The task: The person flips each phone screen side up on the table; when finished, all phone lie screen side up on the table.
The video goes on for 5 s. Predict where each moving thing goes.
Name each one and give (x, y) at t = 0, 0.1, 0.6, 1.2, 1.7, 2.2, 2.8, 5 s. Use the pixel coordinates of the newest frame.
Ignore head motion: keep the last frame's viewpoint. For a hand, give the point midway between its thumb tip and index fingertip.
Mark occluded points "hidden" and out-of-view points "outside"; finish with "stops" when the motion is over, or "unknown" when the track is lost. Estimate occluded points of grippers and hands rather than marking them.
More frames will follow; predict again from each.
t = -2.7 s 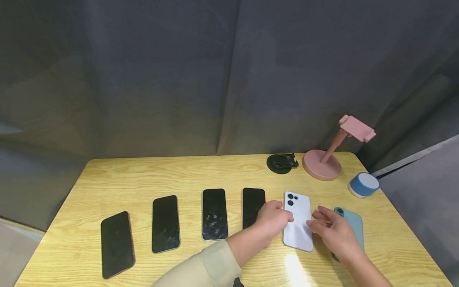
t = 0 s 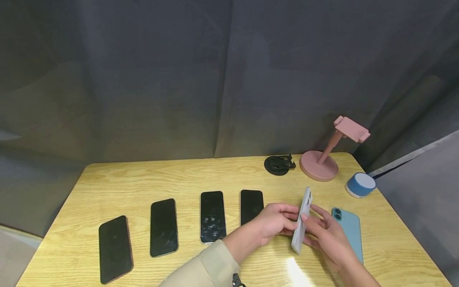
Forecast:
light blue smartphone: (348, 236) (348, 236) (348, 236) (348, 236) (348, 236) (348, 236) (348, 236) (359, 237)
left hand: (306, 217) (307, 217) (306, 214) (295, 208) (291, 213) stops
right hand: (311, 206) (312, 205) (313, 205) (319, 210) (318, 215) (319, 215) (318, 216) (370, 236)

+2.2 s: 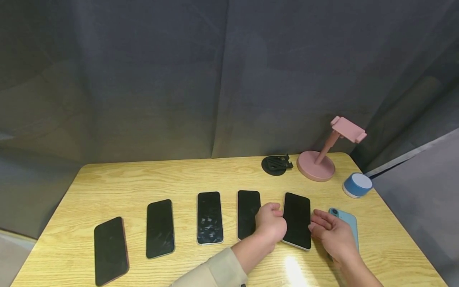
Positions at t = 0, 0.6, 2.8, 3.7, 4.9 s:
light blue smartphone: (344, 236) (344, 236) (356, 237) (364, 234) (352, 239)
right hand: (316, 215) (315, 217) (367, 236) (368, 223) (373, 237)

